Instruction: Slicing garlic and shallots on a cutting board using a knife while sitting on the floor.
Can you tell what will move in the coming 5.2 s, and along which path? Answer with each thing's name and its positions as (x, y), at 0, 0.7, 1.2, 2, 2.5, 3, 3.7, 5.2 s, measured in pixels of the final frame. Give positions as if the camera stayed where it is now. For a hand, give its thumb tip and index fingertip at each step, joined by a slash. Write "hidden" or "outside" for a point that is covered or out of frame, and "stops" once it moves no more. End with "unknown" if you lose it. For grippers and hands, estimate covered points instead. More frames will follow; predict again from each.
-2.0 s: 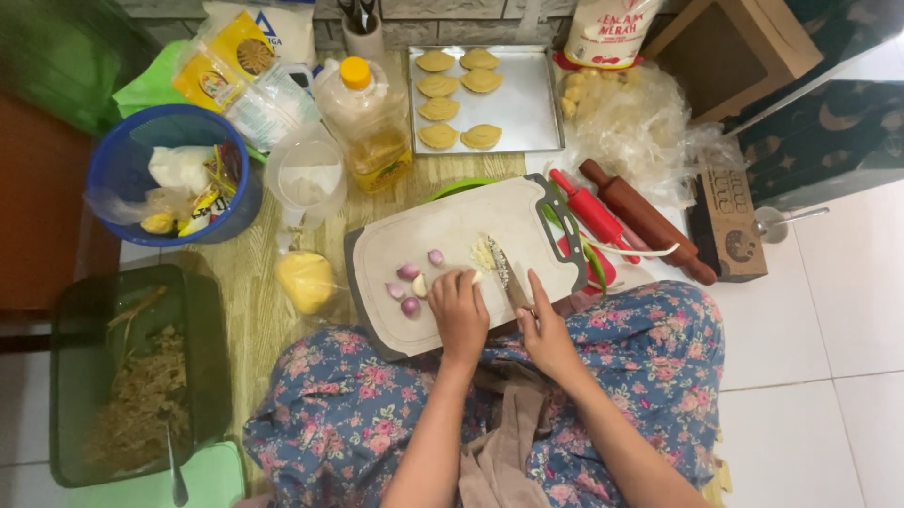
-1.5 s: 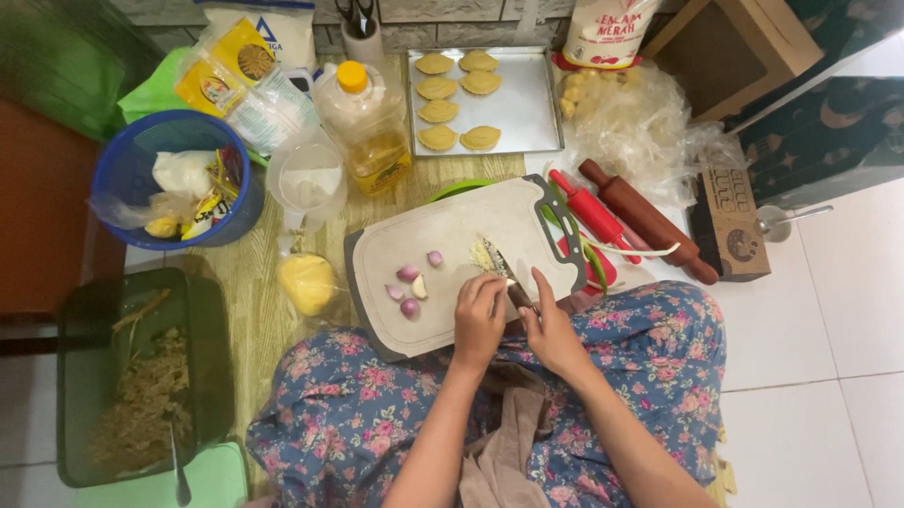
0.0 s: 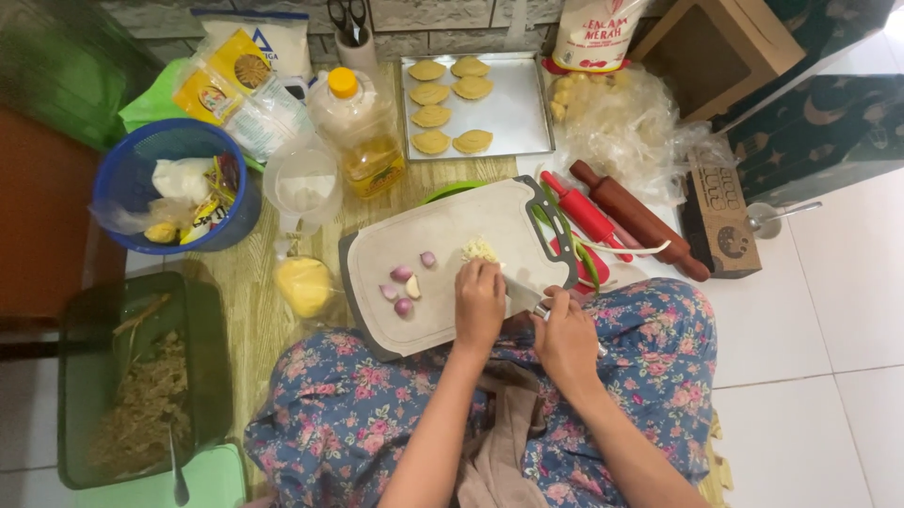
kitchen knife: (534, 299) (536, 295) (529, 286) (518, 290) (481, 309) (501, 295) (501, 291) (496, 285)
peeled garlic clove piece: hidden hidden (467, 258) (444, 266) (437, 277) (456, 277) (459, 278) (416, 267)
left hand: (498, 276)/(500, 274) (504, 278)/(508, 277) (468, 269)/(462, 255) (444, 275)/(439, 265) (437, 285)/(434, 277) (458, 285)/(456, 272) (459, 286)/(458, 266) (422, 274)/(411, 261)
right hand: (529, 318)/(549, 293) (540, 319)/(557, 292) (545, 312)/(538, 306) (533, 313)/(528, 305) (500, 323)/(497, 302) (514, 322)/(511, 294) (515, 324)/(509, 294) (508, 311)/(505, 295)

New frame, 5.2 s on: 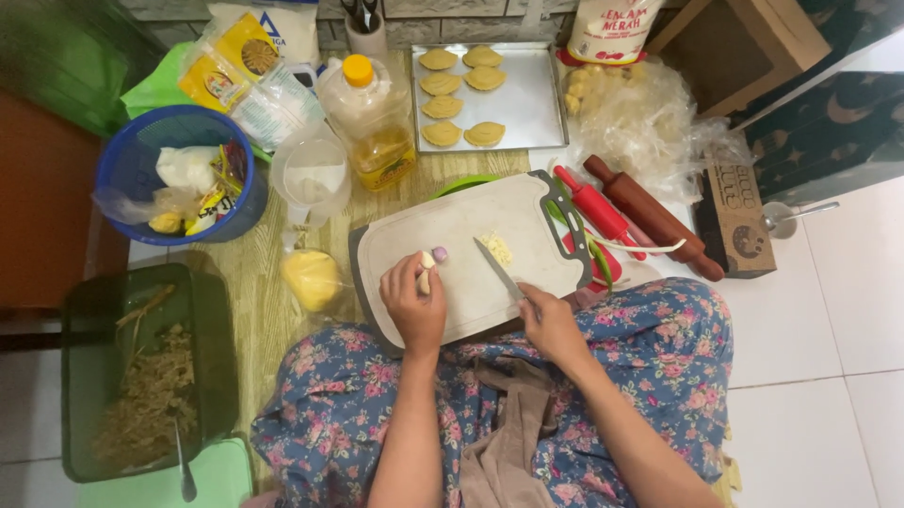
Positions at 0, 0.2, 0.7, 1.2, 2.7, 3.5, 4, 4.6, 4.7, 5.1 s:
kitchen knife: (507, 279) (500, 299) (508, 288) (500, 284) (502, 273) (504, 273) (508, 270) (503, 269) (504, 276) (508, 270)
peeled garlic clove piece: (427, 260) (432, 261) (480, 272) stops
left hand: (433, 267)/(422, 253) (441, 268)/(432, 254) (485, 278)/(479, 263) stops
right hand: (518, 306)/(516, 289) (522, 317)/(517, 301) (522, 320)/(513, 285) (521, 327)/(507, 294) (515, 309)/(507, 273) (527, 321)/(508, 276) (533, 316)/(513, 272) stops

